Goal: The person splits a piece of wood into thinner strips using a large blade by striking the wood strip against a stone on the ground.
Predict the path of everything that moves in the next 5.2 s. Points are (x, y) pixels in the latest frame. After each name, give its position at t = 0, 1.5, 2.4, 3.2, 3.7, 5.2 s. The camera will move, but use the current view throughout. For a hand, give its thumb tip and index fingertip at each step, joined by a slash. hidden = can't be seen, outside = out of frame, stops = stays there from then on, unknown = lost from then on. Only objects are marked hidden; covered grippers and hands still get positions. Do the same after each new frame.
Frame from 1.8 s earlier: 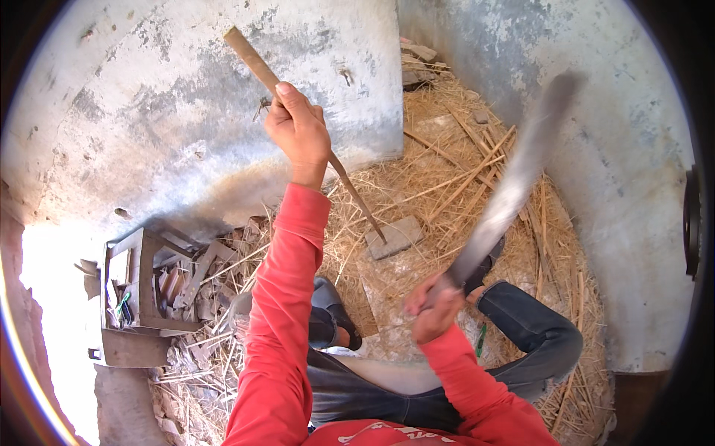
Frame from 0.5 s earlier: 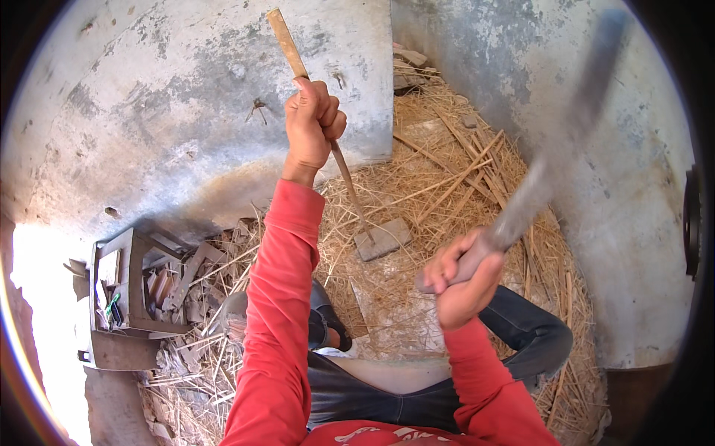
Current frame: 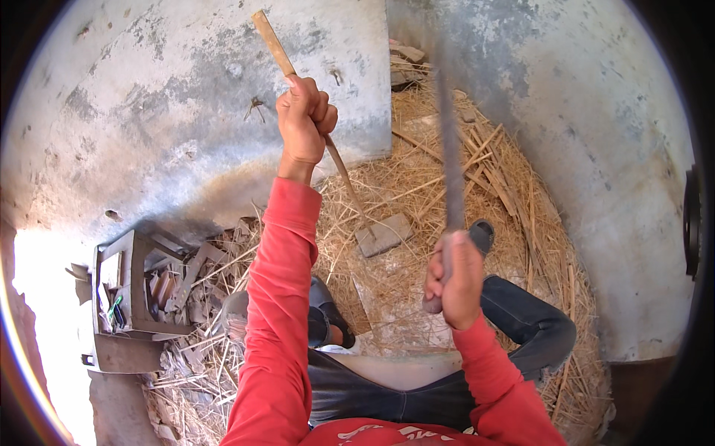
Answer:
long wooden strip: (326, 139) (322, 147) (329, 149) (292, 160) (285, 160) (291, 158)
large machete blade: (454, 178) (353, 200) (387, 269) (392, 251) (388, 262) (428, 213)
left hand: (287, 72)/(302, 112) (270, 85)/(286, 121) (278, 79)/(291, 115) (229, 99)/(249, 122) (214, 107)/(236, 128) (226, 104)/(251, 133)
right hand: (461, 236)/(439, 258) (372, 264)/(372, 278) (391, 299)/(392, 305) (396, 279)/(395, 289) (393, 288)/(395, 297) (411, 262)/(408, 273)

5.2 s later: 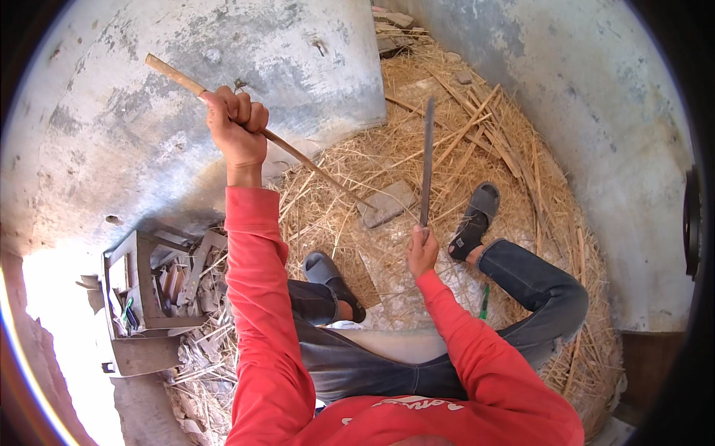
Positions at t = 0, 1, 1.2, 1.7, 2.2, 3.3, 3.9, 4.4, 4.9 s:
long wooden strip: (271, 137) (287, 156) (284, 159) (271, 149) (259, 155) (299, 199) (283, 193) (280, 177) (290, 150)
large machete blade: (427, 178) (403, 213) (396, 233) (394, 236) (392, 239) hidden hidden (410, 227) (410, 227)
left hand: (198, 93)/(228, 118) (225, 101)/(254, 127) (216, 103)/(244, 130) (198, 102)/(224, 125) (188, 115)/(213, 135) (206, 147)/(239, 174) (186, 160)/(224, 182) (197, 161)/(237, 177) (228, 133)/(265, 154)
right hand: (414, 231)/(411, 242) (403, 259)/(402, 260) (404, 256)/(408, 266) (405, 260)/(407, 274) (404, 265)/(407, 278) outside (488, 306)/(491, 304) (494, 269)/(498, 265) (491, 258)/(501, 253)

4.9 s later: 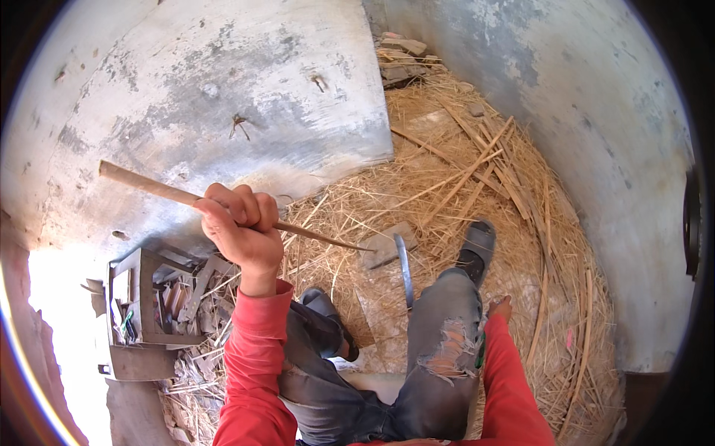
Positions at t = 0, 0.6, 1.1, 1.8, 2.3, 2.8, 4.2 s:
long wooden strip: (255, 219) (261, 235) (268, 235) (266, 236) (239, 233) (219, 243) (214, 232)
small digital device: (495, 302) (513, 288) (497, 280) (494, 279) (511, 341) hidden hidden
left hand: (192, 204)/(232, 220) (176, 218)/(216, 230) (175, 215)/(211, 231) (173, 216)/(210, 231) (173, 212)/(211, 222) (157, 221)/(197, 226) (162, 213)/(192, 210)
right hand: (493, 301)/(505, 296) (513, 289)/(519, 285) (497, 288)/(500, 287) (496, 288)/(499, 287) (511, 335)/(521, 328) (426, 224)/(425, 211) (422, 308)/(431, 303)

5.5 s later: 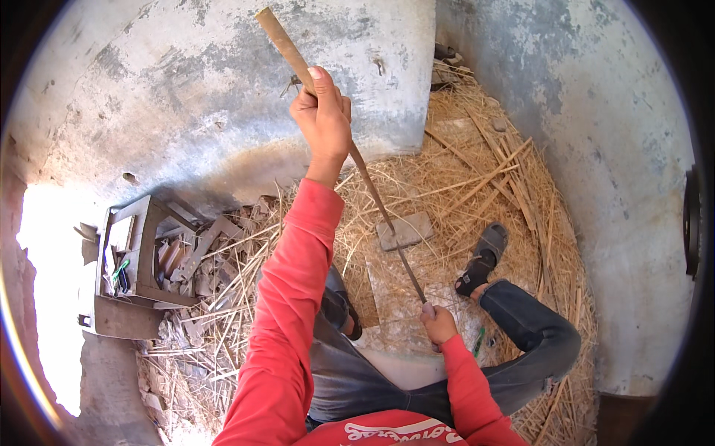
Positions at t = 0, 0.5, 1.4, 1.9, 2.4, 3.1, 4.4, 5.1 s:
long wooden strip: (349, 145) (346, 160) (284, 93) hidden hidden (317, 154) (356, 134) (349, 130)
large machete blade: (411, 277) (417, 275) (449, 208) (388, 223) (416, 219) (472, 179) (415, 256) (429, 241)
left hand: (311, 66)/(322, 105) (319, 63)/(333, 100) (275, 75)/(296, 97) (339, 93)/(347, 109) (352, 51)/(365, 68) (262, 82)/(281, 108) (312, 63)/(325, 95) (302, 61)/(317, 99)
right hand: (422, 312)/(426, 310) (425, 306)/(427, 305) (468, 225)/(461, 230) (416, 244)/(414, 268) (429, 258)/(423, 275) (456, 251)/(441, 267) (405, 288)/(404, 294) (420, 278)/(418, 290)

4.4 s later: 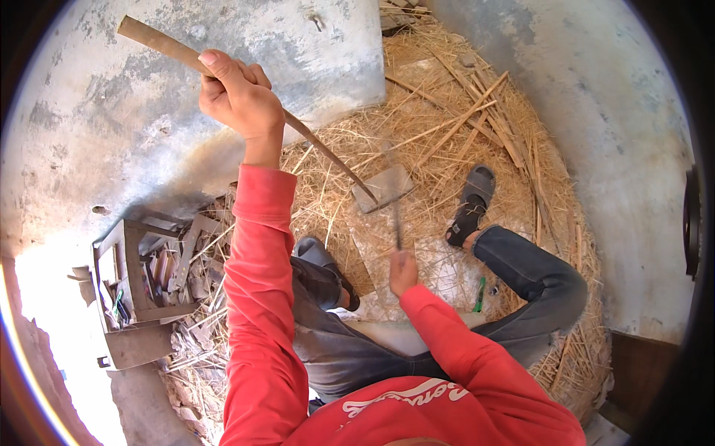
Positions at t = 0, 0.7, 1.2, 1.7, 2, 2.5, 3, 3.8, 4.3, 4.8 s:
long wooden strip: (281, 114) (272, 112) (282, 109) (270, 109) (273, 109) (269, 112) (262, 118) (264, 134) (277, 111) (273, 117)
large machete blade: (397, 217) (408, 199) (439, 146) (415, 158) (391, 213) (386, 218) (388, 225) (392, 221) (433, 147) (419, 150)
left hand: (205, 52)/(236, 80) (195, 54)/(227, 88) (213, 45)/(241, 83) (191, 60)/(220, 92) (184, 53)/(219, 84) (181, 68)/(211, 98) (174, 73)/(206, 101) (161, 91)/(207, 107) (199, 73)/(235, 88) (199, 68)/(227, 88)
right hand: (391, 253)/(393, 259) (406, 240)/(407, 252) (426, 213)/(416, 222) (411, 214)/(409, 224) (399, 239)/(405, 246) (396, 246)/(402, 253) (395, 253)/(400, 265) (403, 249)/(406, 262) (420, 210)/(411, 224) (409, 217)/(410, 225)

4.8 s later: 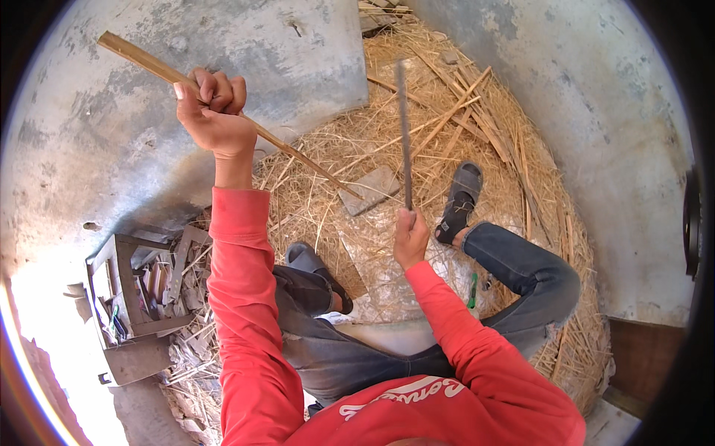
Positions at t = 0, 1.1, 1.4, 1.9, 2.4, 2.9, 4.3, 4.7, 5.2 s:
long wooden strip: (255, 127) (258, 122) (258, 122) (238, 144) (232, 147) (219, 155) (265, 168) (241, 183) (256, 159)
large machete blade: (406, 151) (435, 180) (384, 183) (380, 225) (389, 226) (384, 191) (496, 146) (377, 238) (410, 208)
left hand: (177, 81)/(207, 99) (181, 78)/(212, 101) (183, 83)/(213, 105) (160, 102)/(189, 125) (187, 117)/(203, 105) (124, 101)/(175, 90) (192, 101)/(235, 124) (156, 131)/(201, 144) (256, 141)/(258, 128)
right hand: (398, 218)/(399, 226) (393, 238)/(386, 241) (389, 238)/(391, 244) (391, 258)/(392, 269) (397, 255)/(402, 263) (401, 239)/(401, 256) (443, 263)/(423, 278) (385, 279)/(389, 287) (408, 259)/(405, 269)

